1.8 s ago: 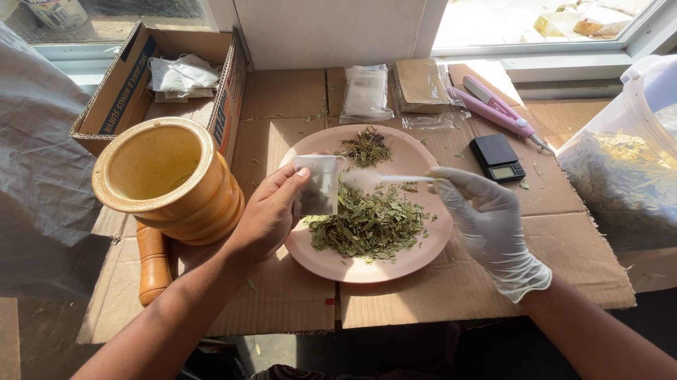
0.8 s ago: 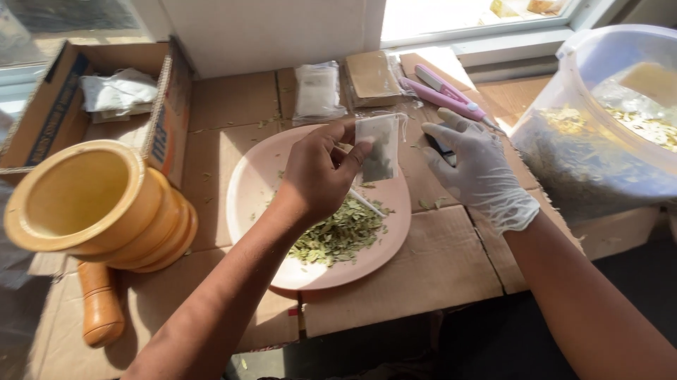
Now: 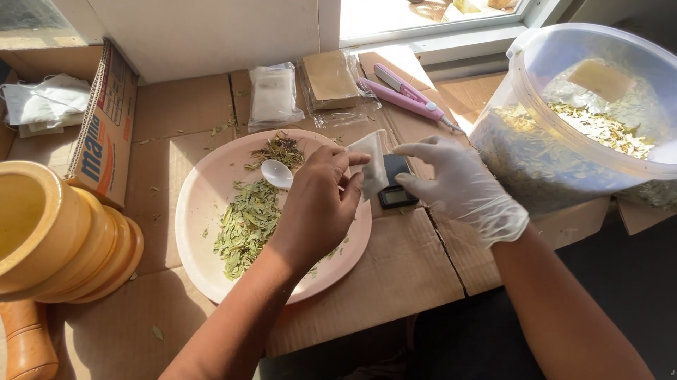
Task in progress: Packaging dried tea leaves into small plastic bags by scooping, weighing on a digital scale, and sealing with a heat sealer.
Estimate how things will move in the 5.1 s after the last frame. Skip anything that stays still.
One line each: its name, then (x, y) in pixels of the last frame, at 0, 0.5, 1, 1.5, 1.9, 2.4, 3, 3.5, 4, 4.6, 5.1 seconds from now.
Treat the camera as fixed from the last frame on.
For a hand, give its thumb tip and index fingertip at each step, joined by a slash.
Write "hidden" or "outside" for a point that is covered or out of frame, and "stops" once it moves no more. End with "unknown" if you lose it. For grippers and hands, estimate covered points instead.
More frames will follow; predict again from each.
white tea bag with leaves: (370, 163) (369, 162) (370, 160) (382, 152) (383, 154) (385, 156) (380, 146) (384, 158) stops
left hand: (356, 178)/(368, 159) (361, 179)/(370, 158) (361, 177)/(368, 159) (370, 176)/(378, 155) (368, 177)/(378, 161) (368, 177)/(380, 160) (382, 195)/(374, 154) (385, 210)/(370, 172) stops
right hand: (397, 180)/(390, 149) (406, 189)/(399, 156) (400, 183)/(397, 144) (384, 177)/(385, 129) (375, 168)/(373, 137) (375, 173)/(377, 152) (392, 161)/(394, 132) (403, 164)/(403, 145) (402, 151)/(406, 129) (401, 157)/(399, 127) (401, 157)/(398, 130)

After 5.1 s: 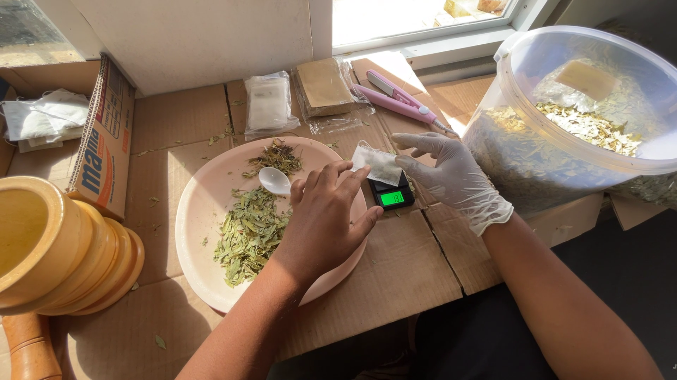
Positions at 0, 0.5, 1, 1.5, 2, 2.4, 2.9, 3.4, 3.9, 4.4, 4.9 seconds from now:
white tea bag with leaves: (378, 165) (378, 165) (378, 165) (377, 164) (381, 153) (376, 135) (314, 165) (233, 203) (216, 212) stops
white plastic spoon: (285, 187) (285, 187) (285, 187) (285, 187) (285, 187) (285, 187) (285, 187) (303, 199) (301, 177) (274, 197) (274, 196)
left hand: (377, 209)/(366, 170) (377, 210)/(365, 169) (380, 212)/(366, 171) (379, 211)/(366, 171) (379, 211)/(365, 168) (378, 186)/(343, 152) (322, 168)/(312, 172) (226, 213)/(223, 207) (232, 219)/(220, 217) (223, 218)/(218, 222) (223, 215)/(217, 222)
right hand: (395, 160)/(392, 134) (394, 160)/(390, 137) (394, 161)/(390, 139) (391, 169)/(388, 148) (395, 172)/(394, 154) (384, 156)/(390, 127) (338, 195)/(338, 172) (311, 207)/(313, 199) (332, 192)/(327, 180) (318, 194)/(302, 193) (317, 188)/(299, 188)

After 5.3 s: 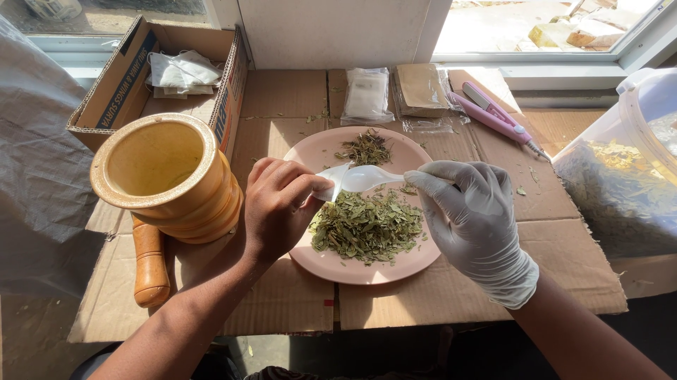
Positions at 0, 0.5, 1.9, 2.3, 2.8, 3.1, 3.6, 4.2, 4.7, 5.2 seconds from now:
white tea bag with leaves: (331, 183) (337, 195) (315, 182) (315, 183) (316, 181) (317, 183) (317, 183) (317, 184) (318, 184) (338, 200)
white plastic spoon: (389, 178) (373, 193) (447, 159) (418, 183) (414, 177) (417, 174) (414, 176) (410, 184) (416, 175) (411, 179)
left hand: (326, 184)/(324, 189) (349, 204)/(345, 154) (338, 186)/(326, 174) (338, 187)/(327, 174) (337, 186)/(328, 172) (339, 187)/(329, 173) (338, 188)/(328, 175) (338, 188)/(328, 175) (339, 191)/(328, 177) (354, 204)/(346, 184)
right hand: (426, 181)/(416, 178) (404, 199)/(393, 197) (466, 146)/(471, 137) (437, 163)/(438, 156) (437, 161)/(438, 157) (445, 157)/(448, 151) (445, 155)/(446, 152) (432, 167)/(432, 161) (445, 156)/(445, 153) (446, 159)/(446, 153)

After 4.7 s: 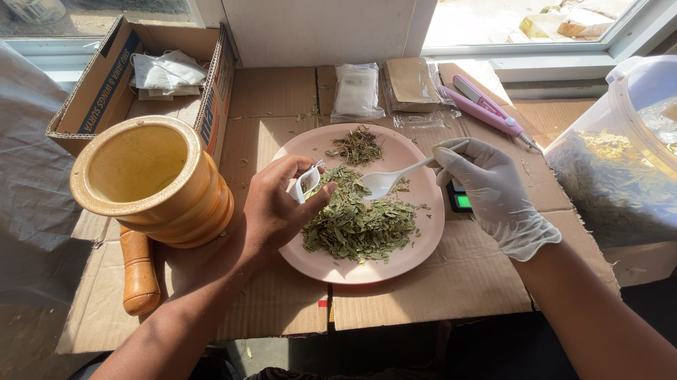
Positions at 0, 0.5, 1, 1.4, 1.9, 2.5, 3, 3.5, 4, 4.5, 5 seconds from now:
white tea bag with leaves: (307, 184) (328, 199) (333, 203) (338, 208) (332, 195) (323, 184) (370, 168) (448, 146) (472, 165) (466, 168) (466, 168)
white plastic spoon: (404, 171) (398, 175) (391, 187) (382, 203) (392, 168) (368, 187) stops
left hand: (328, 190)/(317, 176) (344, 202)/(335, 182) (345, 214)/(338, 186) (344, 211)/(343, 188) (345, 196)/(336, 175) (316, 145)/(343, 151) (378, 145)/(375, 122) (423, 150)/(427, 142) (455, 168)/(455, 166) (468, 191)/(458, 161) (451, 195)/(447, 167)
right hand: (434, 151)/(434, 148) (435, 154)/(435, 148) (408, 184)/(415, 165) (393, 210)/(400, 193) (407, 164)/(413, 159) (392, 190)/(390, 175) (373, 184)/(375, 171) (456, 133)/(451, 125) (478, 157)/(477, 147) (487, 153)/(483, 134) (477, 159)/(471, 144)

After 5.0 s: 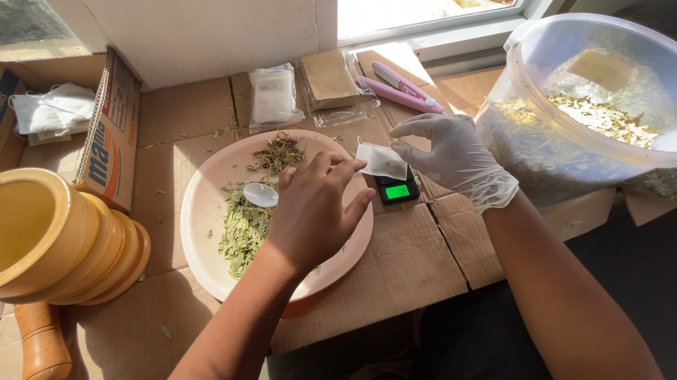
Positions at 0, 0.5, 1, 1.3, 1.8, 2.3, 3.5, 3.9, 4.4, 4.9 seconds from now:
white tea bag with leaves: (382, 160) (382, 160) (382, 160) (382, 160) (382, 160) (380, 162) (381, 167) (390, 142) (381, 166) (381, 166)
right hand: (397, 148)/(389, 134) (396, 151)/(388, 139) (395, 152)/(385, 140) (395, 153)/(385, 142) (395, 153)/(385, 143) (392, 165)/(385, 156) (393, 166)/(392, 148) (401, 155)/(399, 121) (393, 160)/(388, 144) (395, 158)/(392, 145)

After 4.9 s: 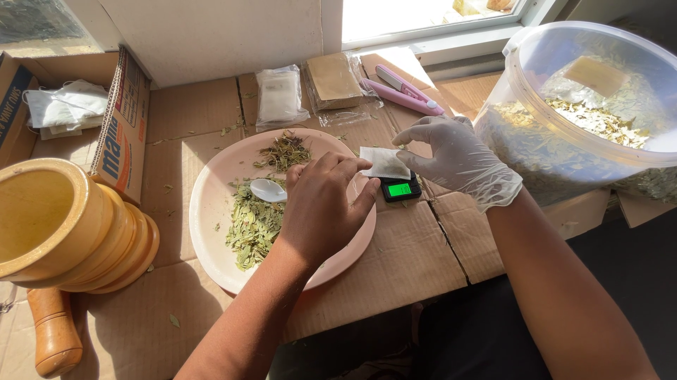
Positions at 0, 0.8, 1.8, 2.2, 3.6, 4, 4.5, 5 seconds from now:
white tea bag with leaves: (385, 163) (386, 163) (384, 163) (375, 143) (221, 200) (221, 194) (229, 194) (229, 195)
white plastic spoon: (278, 193) (278, 193) (278, 193) (278, 193) (297, 195) (298, 175) (293, 181) (288, 183)
left hand: (374, 182)/(369, 166) (375, 183)/(368, 166) (374, 183)/(367, 166) (363, 172)/(355, 156) (253, 193)/(245, 195) (247, 187)/(232, 195) (246, 193)/(237, 196) (246, 194)/(237, 196)
right hand: (397, 157)/(394, 144) (393, 162)/(393, 147) (387, 177)/(382, 157) (377, 159)/(378, 143) (332, 203)/(329, 191) (345, 175)/(334, 169) (340, 181)/(334, 175) (336, 183)/(332, 178)

